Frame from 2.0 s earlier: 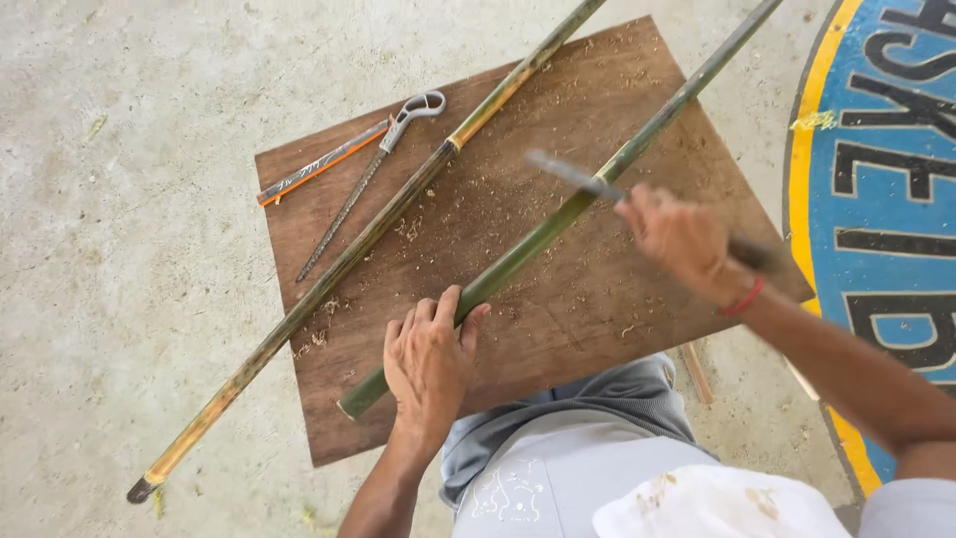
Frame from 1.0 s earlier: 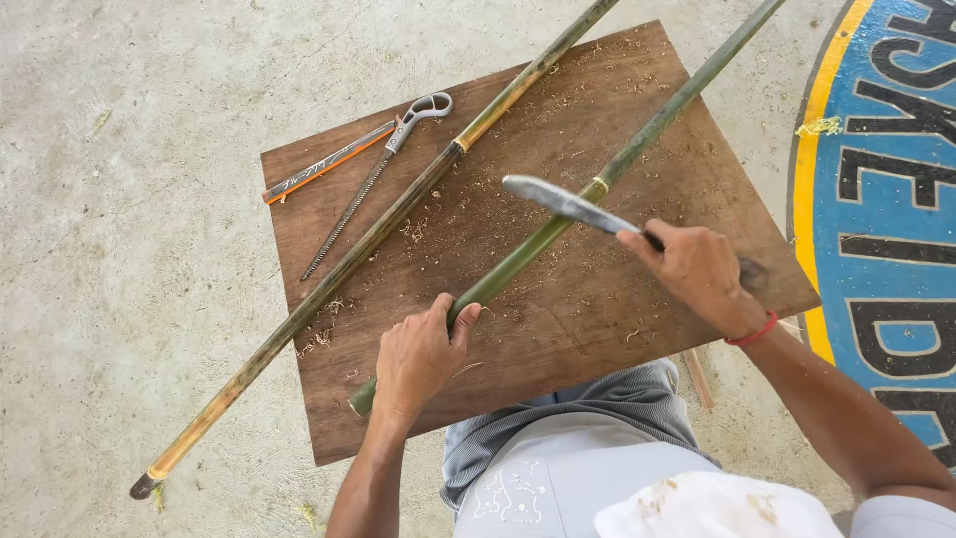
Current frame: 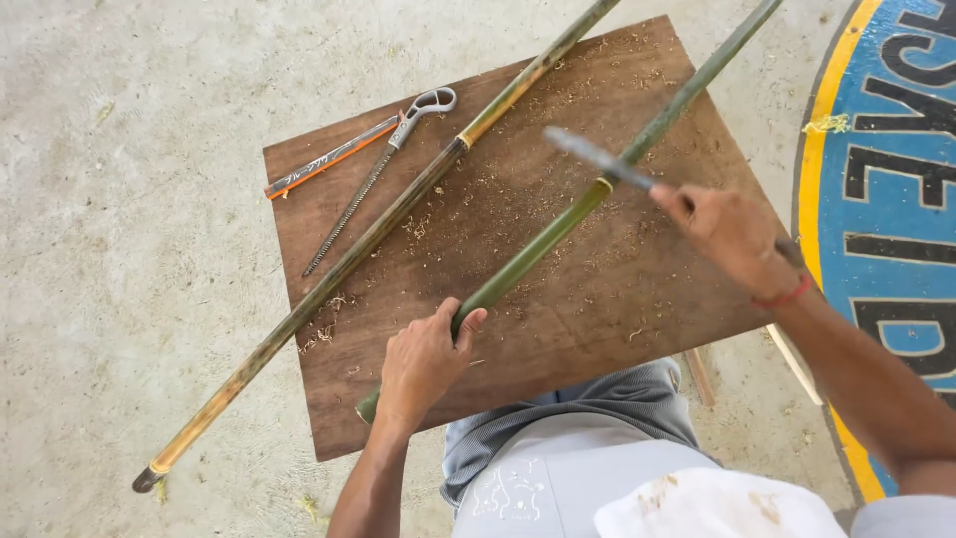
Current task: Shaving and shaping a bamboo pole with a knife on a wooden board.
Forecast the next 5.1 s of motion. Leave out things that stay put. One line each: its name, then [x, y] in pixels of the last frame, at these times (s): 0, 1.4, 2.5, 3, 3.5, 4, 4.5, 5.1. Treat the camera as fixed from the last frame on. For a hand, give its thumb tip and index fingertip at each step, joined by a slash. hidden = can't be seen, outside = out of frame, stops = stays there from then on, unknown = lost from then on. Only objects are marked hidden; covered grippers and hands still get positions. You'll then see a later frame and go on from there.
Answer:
machete knife with dark handle: [666, 193] [644, 225] [673, 186] [630, 238] [630, 233] [647, 193] [676, 186] [632, 220]
left hand: [482, 311]/[459, 327] [482, 308]/[451, 318] [484, 304]/[457, 313] [486, 303]/[459, 306] [481, 301]/[453, 297] [475, 305]/[448, 301] [473, 299]/[453, 294] [470, 304]/[449, 280]
right hand: [652, 201]/[680, 222] [638, 225]/[665, 239] [647, 200]/[680, 219] [623, 237]/[655, 249] [630, 234]/[661, 247] [638, 209]/[660, 232] [669, 188]/[691, 206] [623, 221]/[651, 232]

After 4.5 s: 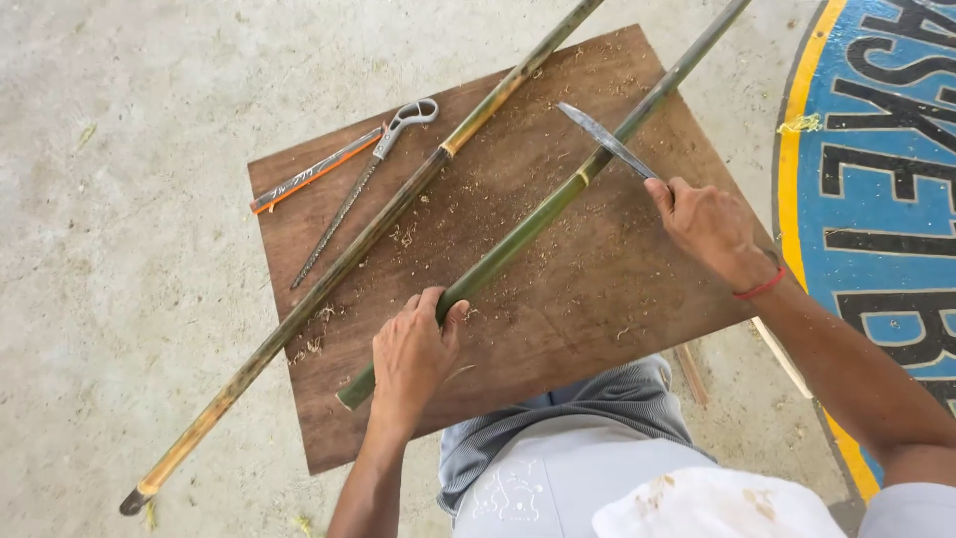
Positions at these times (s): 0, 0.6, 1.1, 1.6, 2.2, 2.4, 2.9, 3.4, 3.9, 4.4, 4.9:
machete knife with dark handle: [659, 184] [617, 219] [663, 169] [601, 234] [602, 239] [618, 218] [651, 187] [605, 226] [662, 171] [651, 173] [618, 214]
left hand: [463, 302]/[443, 299] [461, 307]/[438, 285] [446, 306]/[425, 283] [458, 305]/[438, 277] [467, 311]/[448, 281] [466, 311]/[446, 279] [464, 317]/[445, 283] [467, 293]/[444, 268] [465, 294]/[445, 275] [465, 296]/[440, 291] [456, 296]/[436, 285]
right hand: [652, 185]/[674, 202] [609, 219]/[637, 229] [663, 163]/[676, 183] [597, 241]/[623, 254] [591, 249]/[624, 254] [602, 224]/[637, 235] [639, 189]/[667, 209] [601, 239]/[632, 250] [653, 170]/[680, 196] [639, 189]/[660, 212] [620, 207]/[644, 229]

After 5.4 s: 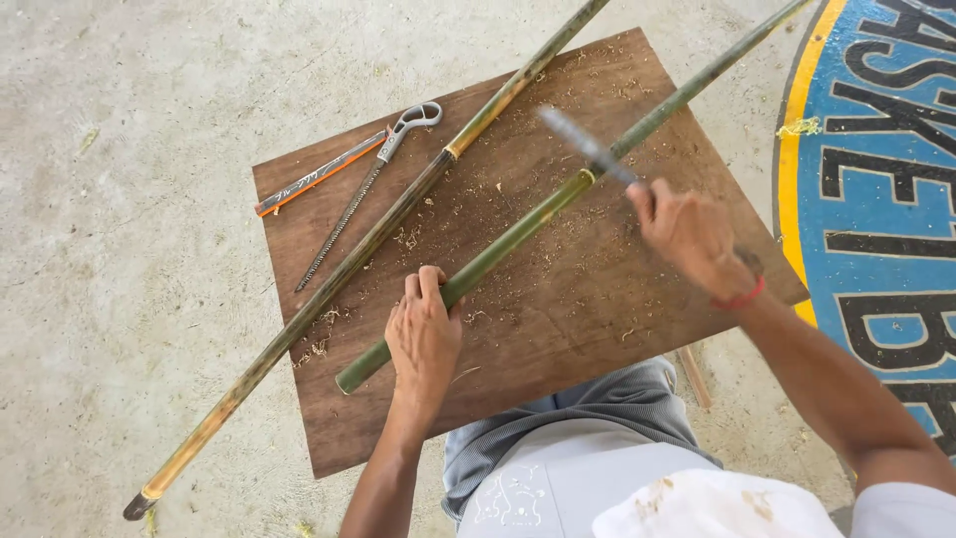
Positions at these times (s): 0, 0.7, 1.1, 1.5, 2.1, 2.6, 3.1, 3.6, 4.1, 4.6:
green bamboo pole: [611, 155] [592, 144] [591, 144] [603, 151] [609, 154] [611, 156] [603, 157] [601, 160] [581, 160] [575, 136]
machete knife with dark handle: [642, 187] [631, 191] [652, 175] [639, 194] [618, 238] [604, 253] [660, 187] [676, 164] [687, 155] [699, 135]
left hand: [460, 296]/[438, 282] [477, 303]/[452, 294] [478, 299]/[455, 298] [469, 300]/[448, 280] [469, 297]/[450, 269] [471, 306]/[453, 279] [487, 315]/[465, 311] [489, 323]/[473, 328] [450, 320]/[437, 317] [405, 277]/[388, 284]
right hand: [633, 190]/[659, 208] [626, 193]/[646, 215] [645, 170]/[663, 200] [633, 193]/[654, 213] [622, 236]/[648, 248] [601, 262]/[626, 271] [647, 192]/[670, 194] [661, 161]/[681, 179] [672, 149]/[691, 166] [696, 129]/[704, 149]

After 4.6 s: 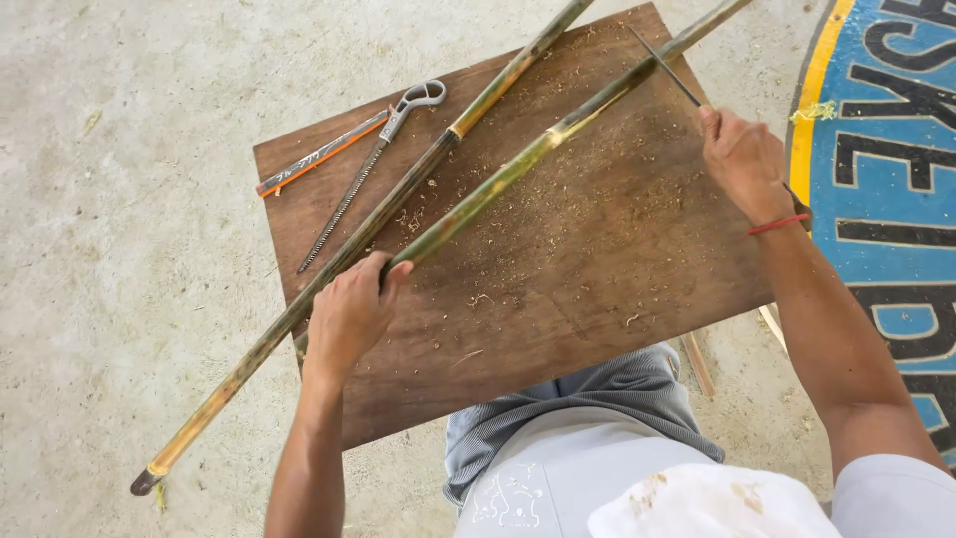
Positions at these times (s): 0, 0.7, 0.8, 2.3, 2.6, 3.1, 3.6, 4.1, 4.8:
green bamboo pole: [580, 117] [626, 81] [630, 76] [690, 43] [694, 46] [700, 46] [701, 22] [721, 22] [716, 18]
machete knife with dark handle: [708, 115] [634, 176] [613, 191] [622, 183] [618, 204] [624, 214] [697, 153] [742, 119] [704, 105]
left hand: [406, 263]/[390, 269] [438, 248]/[467, 260] [439, 242]/[472, 259] [522, 200]/[555, 225] [536, 222]/[567, 240] [529, 225]/[568, 240] [578, 207]/[596, 221] [626, 218]/[611, 221] [611, 221]/[598, 218]
right hand: [705, 109]/[712, 130] [619, 180]/[643, 193] [598, 197]/[621, 199] [613, 186]/[636, 200] [608, 200]/[629, 213] [610, 220]/[629, 227] [687, 141]/[698, 165] [723, 111]/[730, 126] [679, 98]/[704, 110]

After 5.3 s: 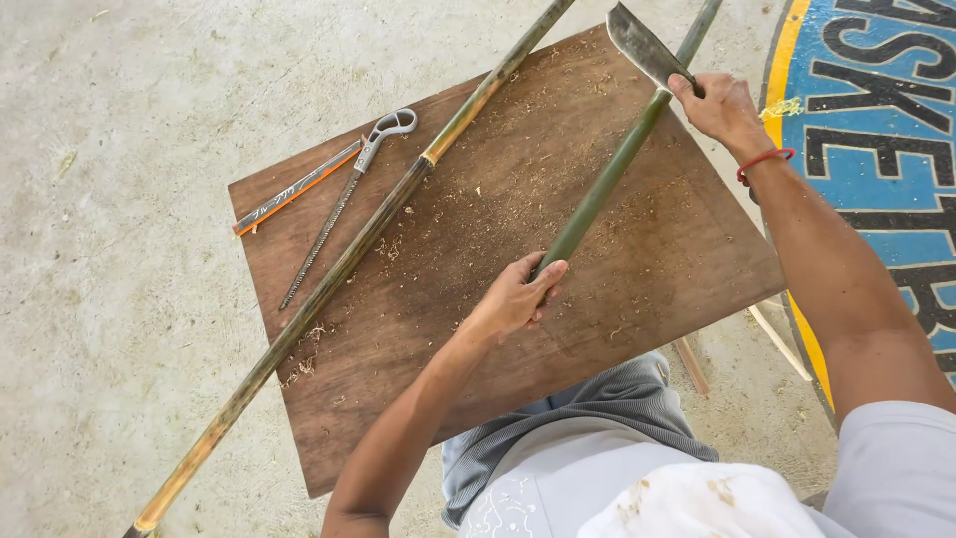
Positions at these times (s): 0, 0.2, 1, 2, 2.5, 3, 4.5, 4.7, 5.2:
green bamboo pole: [677, 70] [676, 70] [675, 62] [678, 74] [636, 150] [537, 260] [481, 299] [480, 299] [490, 298]
machete knife with dark handle: [692, 90] [690, 92] [677, 144] [703, 130] [761, 51] [734, 98] [705, 156] [686, 172] [747, 73]
left hand: [562, 264]/[565, 267] [565, 267]/[566, 268] [558, 258]/[572, 269] [547, 296]/[557, 293] [427, 410]/[434, 375] [309, 465]/[304, 433] [477, 320]/[463, 297] [474, 322]/[460, 301] [480, 323]/[463, 323]
right hand: [672, 77]/[695, 105] [668, 82]/[687, 107] [656, 139]/[668, 141] [680, 124]/[703, 150] [723, 33]/[726, 74] [695, 98]/[712, 120] [670, 150]/[681, 142] [659, 159]/[667, 154] [737, 56]/[739, 72]

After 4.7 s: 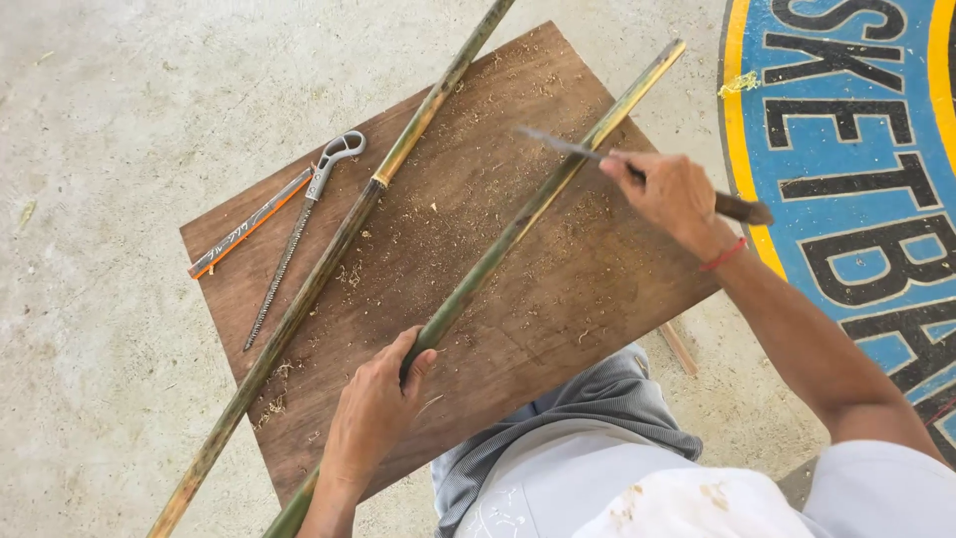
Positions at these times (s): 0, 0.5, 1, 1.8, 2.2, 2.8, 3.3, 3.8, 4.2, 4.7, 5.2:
green bamboo pole: [438, 326] [449, 323] [454, 318] [461, 321] [466, 319] [478, 312] [474, 309] [439, 335] [429, 335] [422, 333] [438, 324]
machete knife with dark handle: [636, 172] [691, 63] [692, 82] [688, 98] [671, 127] [675, 155] [671, 153] [704, 98] [726, 104] [710, 73] [702, 89]
left hand: [432, 351]/[419, 329] [440, 350]/[426, 350] [443, 346]/[430, 348] [451, 345]/[437, 346] [457, 343]/[446, 348] [470, 338]/[455, 342] [468, 340]/[453, 342] [431, 360]/[406, 381] [414, 361]/[393, 387] [407, 368]/[390, 402] [425, 358]/[404, 393]
right hand: [607, 161]/[616, 155] [678, 47]/[683, 61] [675, 69]/[688, 85] [663, 76]/[670, 101] [651, 114]/[659, 129] [657, 135]/[670, 147] [643, 146]/[663, 156] [685, 84]/[708, 107] [704, 83]/[714, 112] [681, 72]/[705, 99] [675, 82]/[698, 107]

